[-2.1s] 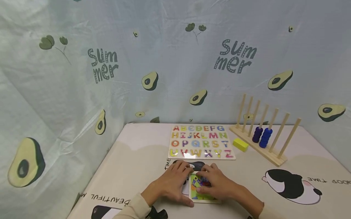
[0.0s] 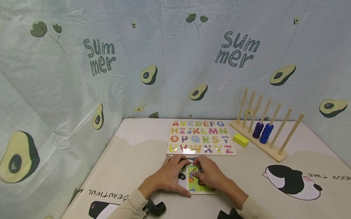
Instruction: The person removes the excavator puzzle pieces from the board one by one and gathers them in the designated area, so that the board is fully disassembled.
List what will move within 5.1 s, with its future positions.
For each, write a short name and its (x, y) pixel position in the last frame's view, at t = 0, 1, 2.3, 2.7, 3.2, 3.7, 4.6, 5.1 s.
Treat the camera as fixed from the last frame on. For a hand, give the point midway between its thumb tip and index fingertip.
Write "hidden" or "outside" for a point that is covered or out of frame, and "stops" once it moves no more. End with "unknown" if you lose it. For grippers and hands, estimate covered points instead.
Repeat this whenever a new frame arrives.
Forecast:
green puzzle piece with excavator arm: (195, 170) (205, 163) (217, 161) stops
right hand: (190, 169) (203, 158) (214, 158) (215, 157) (212, 151) (199, 159) (191, 175) (192, 175)

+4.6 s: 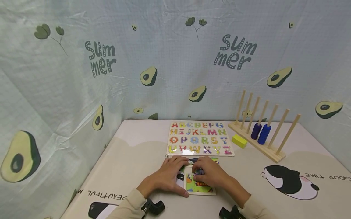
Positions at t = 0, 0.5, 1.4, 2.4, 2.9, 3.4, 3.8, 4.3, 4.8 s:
puzzle piece with blue cab window: (199, 172) (199, 172) (198, 172) (198, 171) (201, 168) (213, 158) (223, 160) stops
right hand: (190, 175) (191, 175) (191, 175) (191, 174) (195, 167) (208, 160) (218, 158) (221, 159) (223, 159)

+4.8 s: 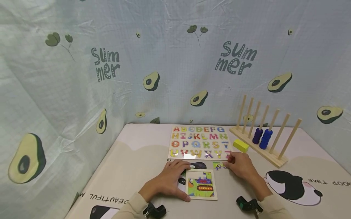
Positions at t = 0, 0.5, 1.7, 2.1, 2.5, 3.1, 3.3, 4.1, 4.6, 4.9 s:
green corner puzzle piece with cab edge: (208, 175) (208, 175) (209, 176) (209, 175) (209, 174) (209, 171) (210, 169) (232, 160) (236, 165) (235, 165)
right hand: (224, 163) (223, 162) (201, 179) (201, 180) (201, 176) (202, 172) (203, 169) (225, 158) (232, 161) (232, 162)

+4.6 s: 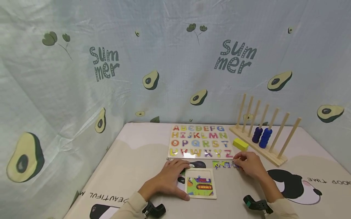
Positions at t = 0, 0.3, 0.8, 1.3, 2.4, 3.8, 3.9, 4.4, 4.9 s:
right hand: (231, 160) (232, 161) (233, 162) (231, 159) (199, 171) (191, 182) stops

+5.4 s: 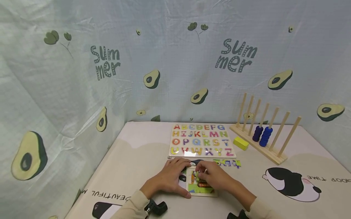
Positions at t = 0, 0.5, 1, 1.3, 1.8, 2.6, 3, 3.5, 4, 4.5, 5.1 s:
green puzzle piece with orange bucket: (195, 177) (213, 169) (219, 172) (219, 171) (218, 171) (217, 171) hidden hidden hidden hidden hidden
puzzle piece with purple body and track: (201, 184) (201, 184) (201, 184) (201, 184) (201, 184) (201, 184) (201, 184) (201, 179) (201, 179) (200, 178) (207, 175)
right hand: (194, 173) (211, 165) (218, 169) (218, 170) (219, 172) (215, 170) (203, 175) (195, 180) (196, 181) (195, 179) (202, 169)

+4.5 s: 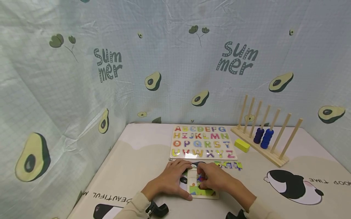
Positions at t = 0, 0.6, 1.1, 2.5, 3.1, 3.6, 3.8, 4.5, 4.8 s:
puzzle piece with purple body and track: (201, 179) (208, 177) (225, 172) (230, 174) (230, 174) hidden hidden hidden (232, 173)
right hand: (196, 181) (203, 171) (222, 168) (227, 172) (228, 172) (220, 169) (212, 175) (205, 184) (205, 184)

